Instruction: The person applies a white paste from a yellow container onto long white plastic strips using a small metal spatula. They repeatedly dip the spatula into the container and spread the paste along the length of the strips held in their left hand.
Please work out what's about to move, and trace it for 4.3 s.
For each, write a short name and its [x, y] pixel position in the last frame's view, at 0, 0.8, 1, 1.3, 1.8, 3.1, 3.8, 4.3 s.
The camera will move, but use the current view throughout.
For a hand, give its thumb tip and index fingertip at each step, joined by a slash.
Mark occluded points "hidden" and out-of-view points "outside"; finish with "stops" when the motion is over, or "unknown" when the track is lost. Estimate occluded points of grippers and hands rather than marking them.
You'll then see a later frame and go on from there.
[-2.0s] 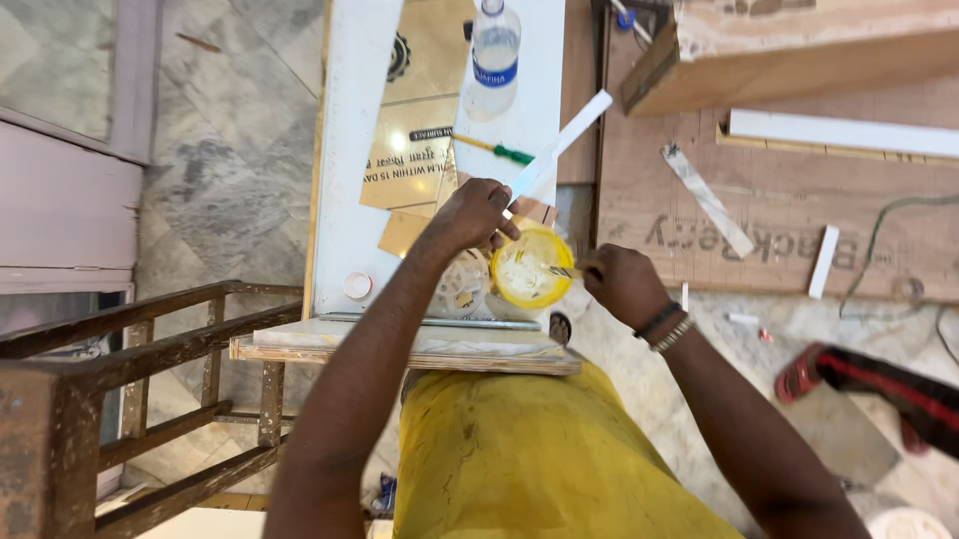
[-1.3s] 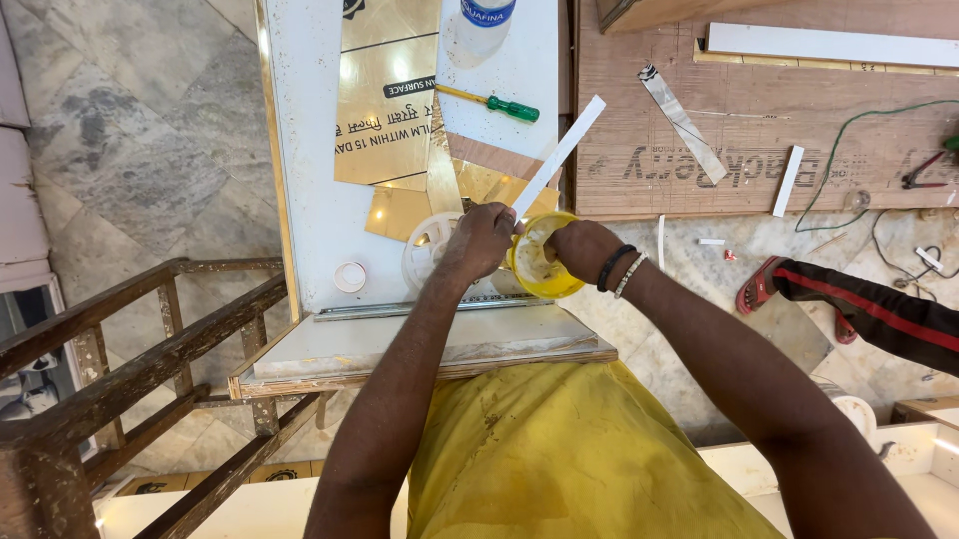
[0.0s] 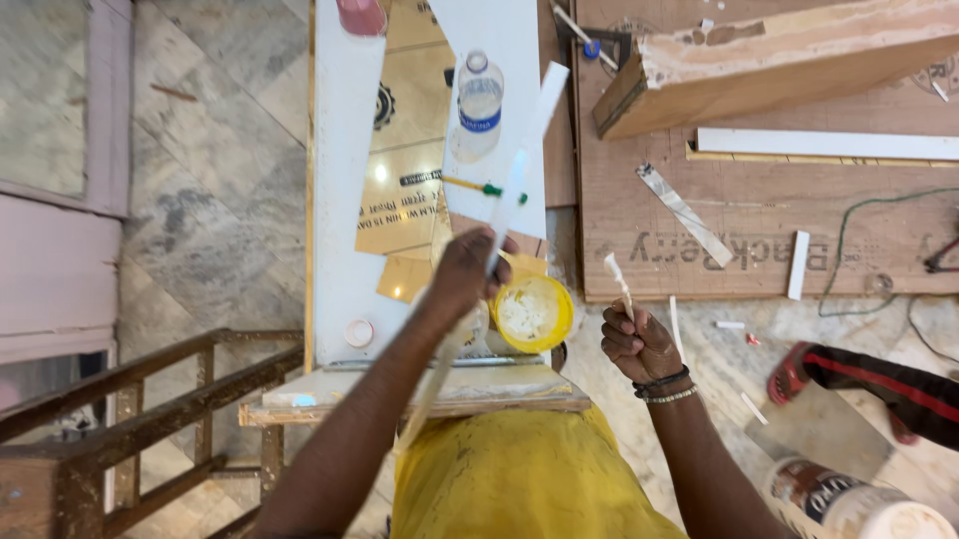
long white plastic strip: [499, 237] [545, 229] [544, 226] [548, 217] [553, 211] [546, 215] stops
small metal spatula: [622, 289] [575, 219] [571, 229] [586, 251] [603, 187] [569, 198] [609, 141] [573, 215]
left hand: [488, 232]/[510, 253] [531, 252]/[553, 275] [530, 252]/[551, 273] [530, 251]/[551, 271] [528, 242]/[553, 266] [530, 235]/[559, 258] [533, 235]/[559, 223] [531, 230]/[556, 220]
right hand: [647, 318]/[621, 310] [598, 244]/[587, 241] [600, 251]/[591, 254] [618, 275]/[615, 281] [632, 253]/[625, 222] [592, 236]/[579, 206] [645, 196]/[629, 158] [618, 261]/[594, 229]

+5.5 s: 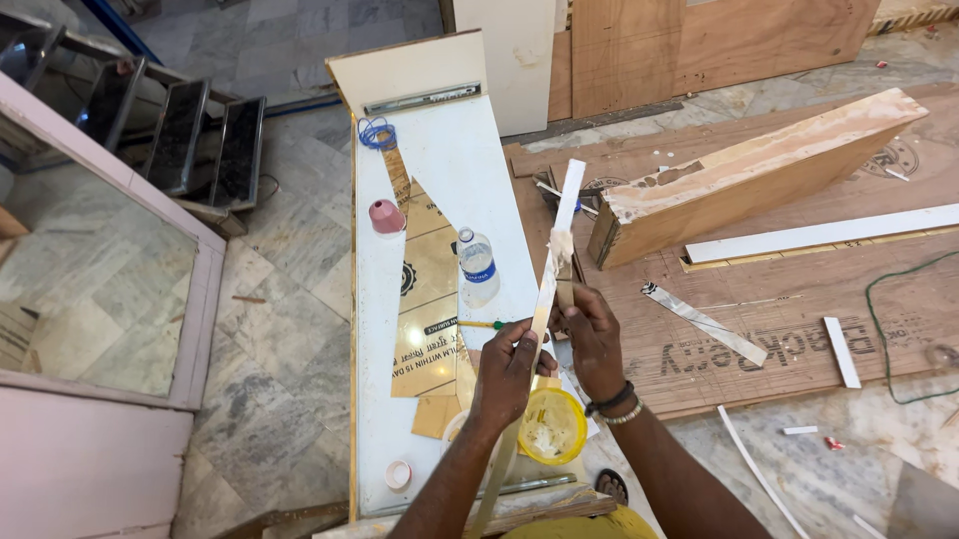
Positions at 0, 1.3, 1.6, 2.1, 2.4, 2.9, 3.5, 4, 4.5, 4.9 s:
long white plastic strip: [541, 314] [531, 309] [530, 314] [528, 317] [527, 311] [579, 311] [667, 292] [655, 297] [562, 319] [537, 351]
small metal spatula: [563, 269] [555, 352] [574, 230] [540, 290] [550, 329] [613, 248] [687, 330] [672, 280] [615, 320] [559, 320]
left hand: [534, 334]/[548, 322] [519, 351]/[537, 349] [521, 349]/[537, 339] [521, 344]/[537, 331] [520, 334]/[538, 330] [567, 338]/[582, 329] [657, 317]/[670, 331] [654, 317]/[662, 314] [560, 337]/[575, 322] [532, 375]/[547, 354]
right hand: [572, 310]/[564, 289] [587, 378]/[579, 356] [617, 275]/[600, 249] [582, 317]/[559, 292] [576, 360]/[562, 334] [642, 294]/[634, 264] [713, 368]/[705, 340] [712, 306]/[695, 283] [652, 362]/[636, 339] [585, 338]/[567, 319]

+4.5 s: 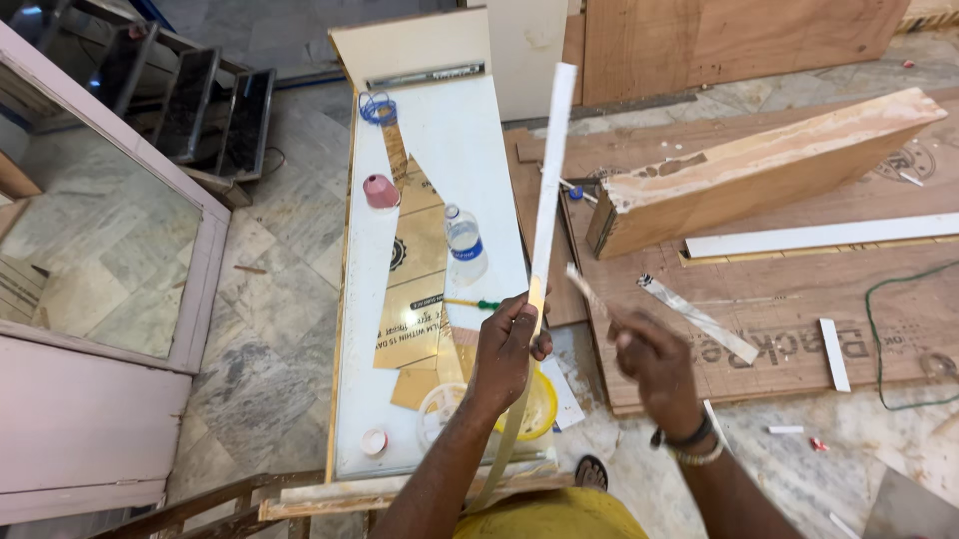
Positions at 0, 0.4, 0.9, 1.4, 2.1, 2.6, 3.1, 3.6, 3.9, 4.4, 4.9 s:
long white plastic strip: [536, 287] [509, 316] [495, 313] [499, 303] [433, 328] [441, 338] [453, 328] [458, 308] [454, 301] [464, 298] [467, 293]
small metal spatula: [587, 292] [529, 286] [510, 338] [480, 318] [538, 392] [539, 398] [539, 403] [546, 401] [554, 363] [493, 330] [506, 340]
yellow paste container: [533, 404] [533, 404] [533, 404] [533, 404] [533, 404] [514, 402] [525, 400] stops
left hand: [532, 304]/[550, 292] [501, 338]/[519, 320] [485, 336]/[504, 329] [496, 338]/[509, 340] [429, 356]/[446, 345] [437, 369]/[453, 358] [447, 356]/[464, 348] [446, 359]/[467, 354] [443, 371]/[463, 360] [456, 371]/[474, 358] [459, 364]/[477, 351]
right hand: [619, 335]/[606, 312] [552, 304]/[537, 285] [536, 364]/[525, 341] [523, 349]/[504, 324] [553, 389]/[554, 394] [532, 400]/[538, 406] [546, 393]/[553, 399] [572, 418]/[569, 413] [569, 381]/[562, 392] [510, 344]/[517, 340] [536, 351]/[523, 358]

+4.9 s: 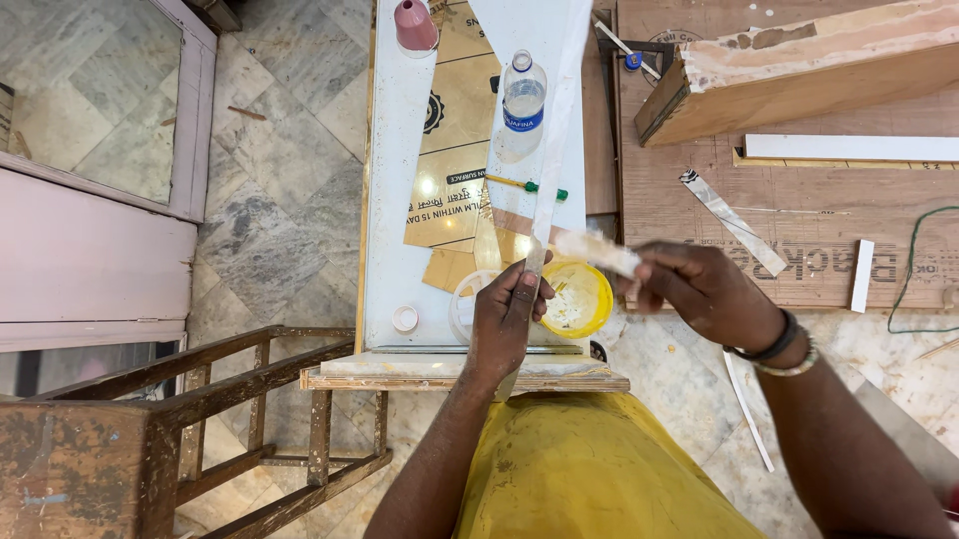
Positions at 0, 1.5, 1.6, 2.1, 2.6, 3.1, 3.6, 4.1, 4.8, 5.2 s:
long white plastic strip: [548, 187] [562, 194] [560, 200] [573, 186] [581, 178] [601, 176] [547, 121] [654, 125] [835, 84] [736, 91]
small metal spatula: [599, 253] [593, 198] [591, 212] [581, 257] [621, 221] [701, 171] [743, 158] [723, 90] [781, 120] [815, 79]
left hand: [534, 273]/[551, 258] [550, 253]/[573, 235] [547, 256]/[572, 236] [548, 258]/[564, 236] [556, 256]/[565, 233] [574, 280]/[590, 257] [558, 158]/[535, 101] [628, 203]/[608, 147] [679, 213]/[687, 164] [682, 176]/[710, 181]
right hand: [639, 270]/[618, 275] [626, 221]/[609, 197] [624, 233]/[606, 212] [603, 287]/[598, 259] [612, 262]/[600, 249] [721, 203]/[691, 201] [782, 156]/[797, 132] [759, 126]/[768, 119] [761, 147]/[771, 141] [785, 129]/[787, 120]

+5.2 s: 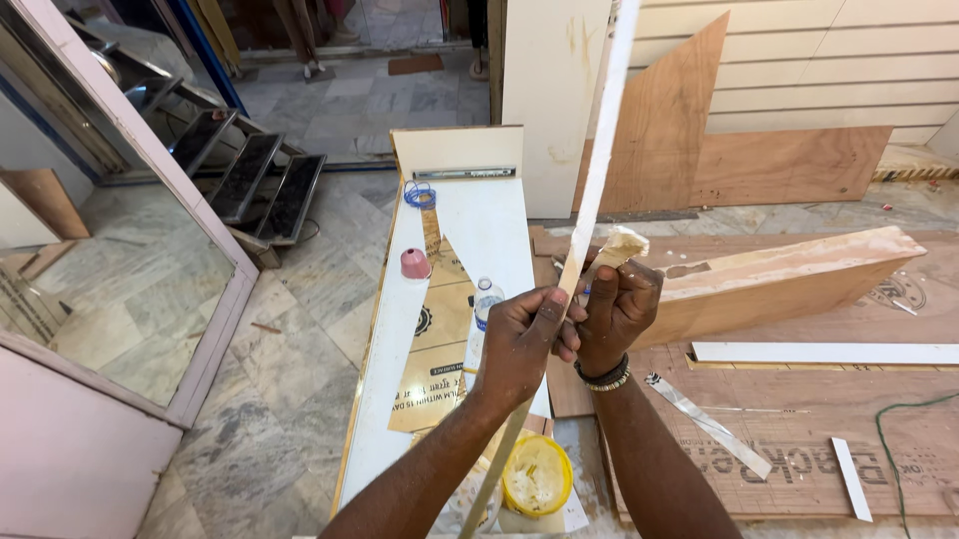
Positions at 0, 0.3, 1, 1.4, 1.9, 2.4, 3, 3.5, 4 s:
long white plastic strip: [577, 255] [574, 251] [565, 245] [547, 245] [538, 253] [541, 261] [541, 273] [542, 290] [536, 289]
small metal spatula: [616, 250] [590, 237] [575, 279] [563, 285] [595, 299] [578, 281] [566, 305] stops
left hand: [558, 297]/[582, 305] [554, 295]/[578, 293] [550, 292]/[566, 308] [534, 285]/[548, 294] [522, 297]/[539, 277] [527, 309]/[528, 286] [509, 317]/[511, 324] [486, 314]/[497, 325] [403, 405]/[382, 397]
right hand: [609, 274]/[613, 271] [593, 271]/[593, 248] [589, 305]/[587, 280] [593, 323]/[582, 294] [579, 325]/[560, 314] [541, 309]/[542, 315] [528, 330]/[533, 339] [532, 336]/[542, 343] [527, 340]/[534, 345]

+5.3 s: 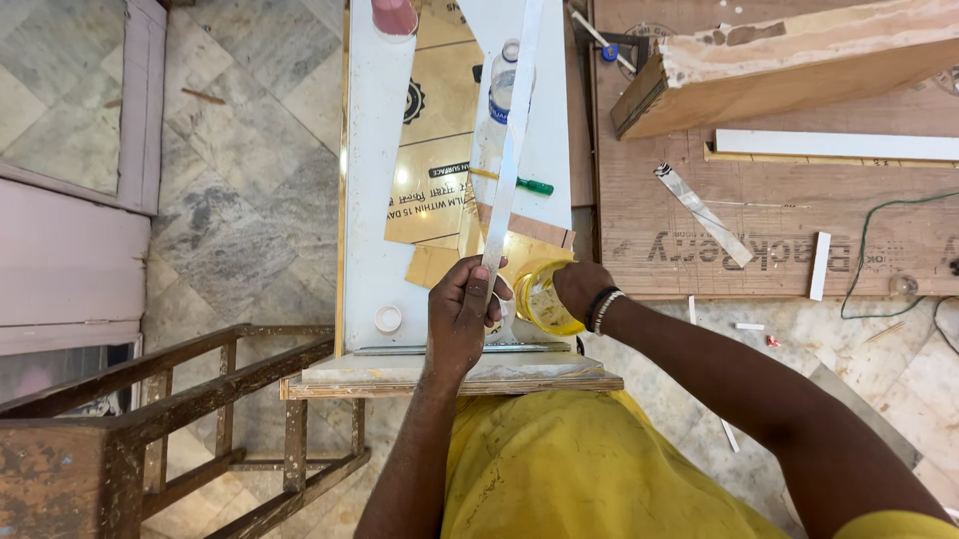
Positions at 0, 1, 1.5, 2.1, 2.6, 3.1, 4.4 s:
long white plastic strip: [505, 187] [516, 190] [534, 152] [562, 79] [557, 94] [557, 102] [539, 130]
small metal spatula: hidden [574, 306] [640, 227] [584, 121] [573, 123] [576, 138] [562, 177]
yellow paste container: [548, 296] [556, 315] stops
left hand: [483, 271]/[503, 264] [490, 262]/[511, 260] [498, 252]/[517, 247] [510, 261]/[529, 253] [510, 258]/[527, 244] [512, 257]/[531, 241] [518, 260]/[533, 242]
right hand: [566, 285]/[569, 290] [602, 308]/[599, 307] [656, 259]/[642, 275] [616, 150]/[581, 182] [606, 151]/[571, 184] [608, 160]/[573, 191] [599, 194]/[582, 228]

